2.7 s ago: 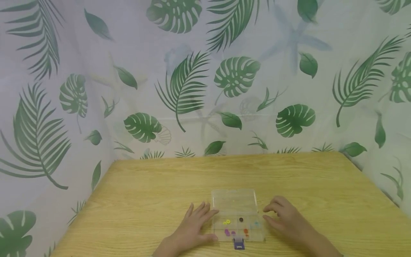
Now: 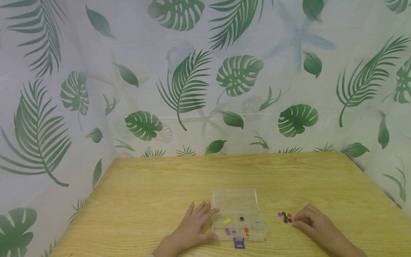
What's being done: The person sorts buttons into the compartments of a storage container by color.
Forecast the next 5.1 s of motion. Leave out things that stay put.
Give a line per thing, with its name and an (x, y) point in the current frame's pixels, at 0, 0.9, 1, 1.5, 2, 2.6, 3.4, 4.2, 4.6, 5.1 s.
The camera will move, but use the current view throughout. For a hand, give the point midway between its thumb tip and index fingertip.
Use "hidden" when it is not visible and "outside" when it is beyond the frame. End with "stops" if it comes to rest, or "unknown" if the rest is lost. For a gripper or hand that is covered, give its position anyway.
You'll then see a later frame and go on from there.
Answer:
yellow button: (292, 222) (284, 220) (283, 220) (271, 217) (257, 218) (241, 215) (230, 219) stops
right hand: (292, 214) (286, 213) (285, 213) (273, 211) (260, 212) (245, 210) (236, 208) (264, 206) (278, 207) (294, 207)

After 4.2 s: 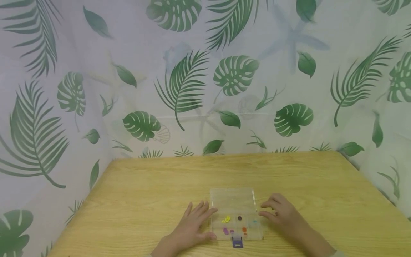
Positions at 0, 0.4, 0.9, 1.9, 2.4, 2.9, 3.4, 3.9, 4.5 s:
dark brown button: (295, 220) (295, 220) (295, 220) (295, 220) (294, 219) (294, 217) (294, 213) (290, 209) (278, 209)
right hand: (262, 204) (275, 205) (291, 205) (292, 211) (291, 213) (290, 211) (291, 207) (288, 206) (279, 207)

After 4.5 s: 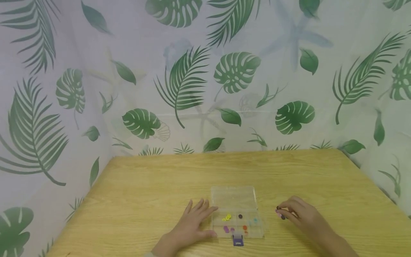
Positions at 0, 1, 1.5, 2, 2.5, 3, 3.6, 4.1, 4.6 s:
dark brown button: (278, 208) (256, 206) (246, 208) (244, 213) (244, 220) stops
right hand: (279, 205) (258, 203) (249, 203) (246, 207) (250, 207) (262, 203) (280, 203) (286, 205) (285, 209)

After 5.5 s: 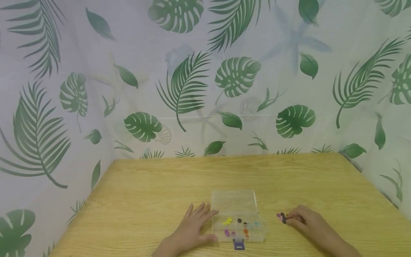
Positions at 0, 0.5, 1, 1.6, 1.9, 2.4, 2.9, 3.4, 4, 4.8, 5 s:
dark brown button: (287, 218) (289, 210) (285, 211) (275, 208) (265, 208) (248, 211) (245, 214) (243, 220) stops
right hand: (286, 212) (289, 207) (286, 208) (277, 205) (268, 205) (252, 206) (247, 210) (248, 210) (261, 205) (283, 208) (283, 210)

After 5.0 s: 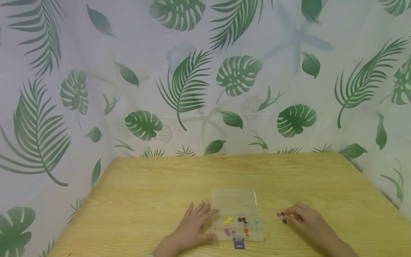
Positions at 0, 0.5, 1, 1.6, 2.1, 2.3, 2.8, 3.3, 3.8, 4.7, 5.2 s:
dark brown button: (284, 221) (284, 219) (284, 220) (284, 219) (279, 214) (278, 215) (270, 216) (254, 215) (245, 214) (243, 221) (243, 221)
right hand: (283, 210) (283, 213) (282, 215) (283, 213) (280, 211) (278, 211) (270, 210) (256, 210) (248, 210) (248, 210) (259, 208)

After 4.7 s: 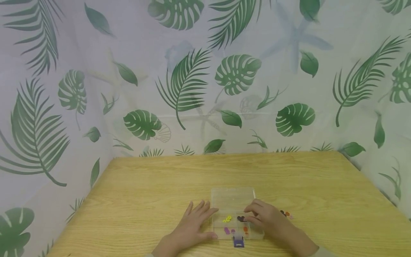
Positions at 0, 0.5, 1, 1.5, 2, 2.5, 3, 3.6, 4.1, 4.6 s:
pale pink button: (292, 217) (292, 217) (292, 217) (292, 217) (292, 217) (290, 216) (291, 213) (289, 210) (283, 213) (274, 217)
right hand: (247, 209) (259, 207) (276, 206) (290, 206) (288, 208) (288, 210) (288, 206) (288, 205) (282, 208) (274, 210)

